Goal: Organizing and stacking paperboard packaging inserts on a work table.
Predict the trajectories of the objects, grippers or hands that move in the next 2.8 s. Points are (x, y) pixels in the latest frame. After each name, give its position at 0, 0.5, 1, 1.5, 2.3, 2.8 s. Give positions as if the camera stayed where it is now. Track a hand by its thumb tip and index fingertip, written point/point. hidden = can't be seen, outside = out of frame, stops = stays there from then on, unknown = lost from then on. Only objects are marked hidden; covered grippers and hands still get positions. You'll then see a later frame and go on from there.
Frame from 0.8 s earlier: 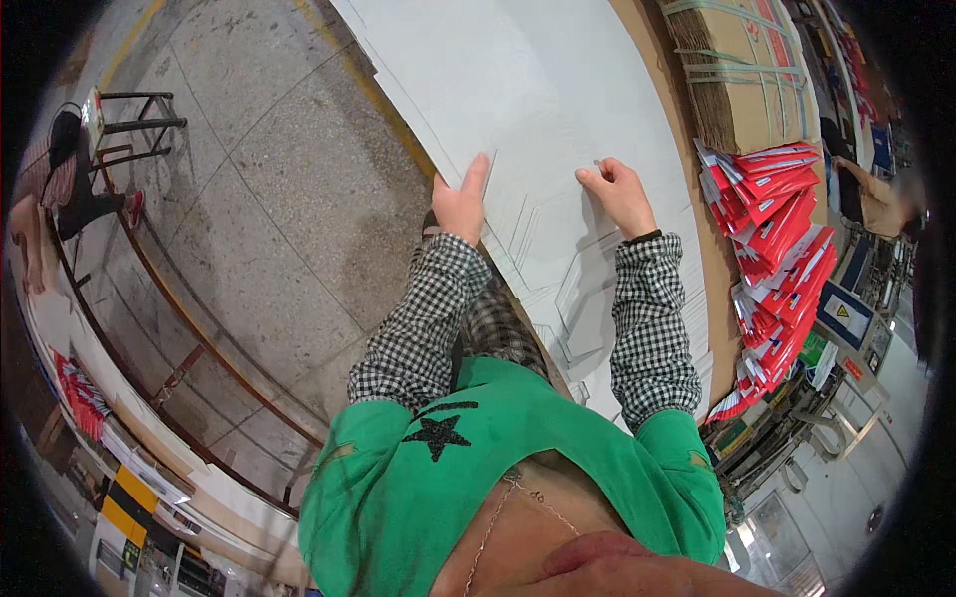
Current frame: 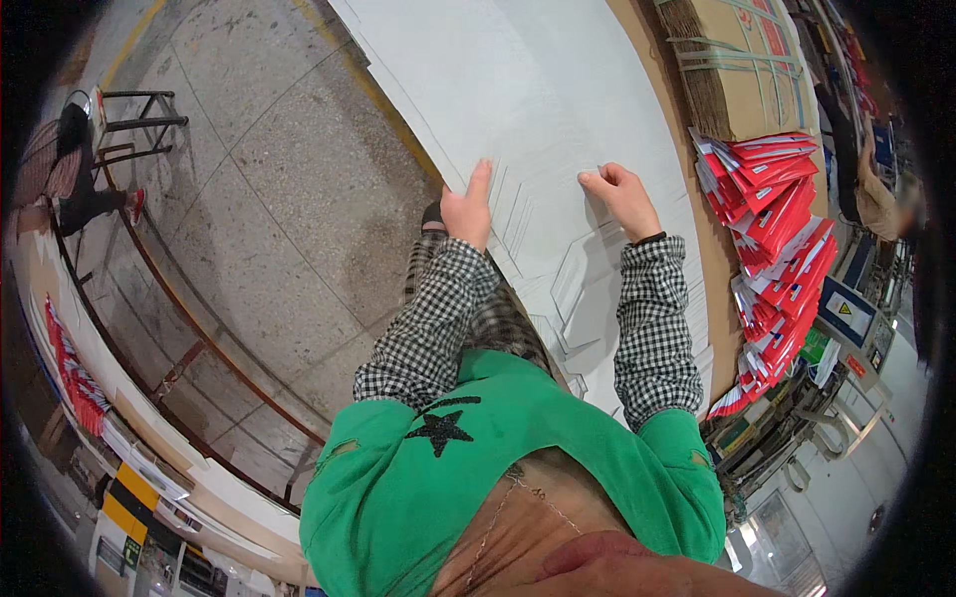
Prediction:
left hand: (485, 163)/(471, 159) (480, 161)/(470, 157) (490, 168)/(467, 163) (486, 165)/(473, 160) (497, 185)/(477, 180) (497, 185)/(473, 179)
right hand: (585, 174)/(603, 188) (581, 173)/(604, 187) (589, 187)/(603, 199) (585, 184)/(608, 195) (592, 202)/(615, 211) (600, 203)/(614, 212)

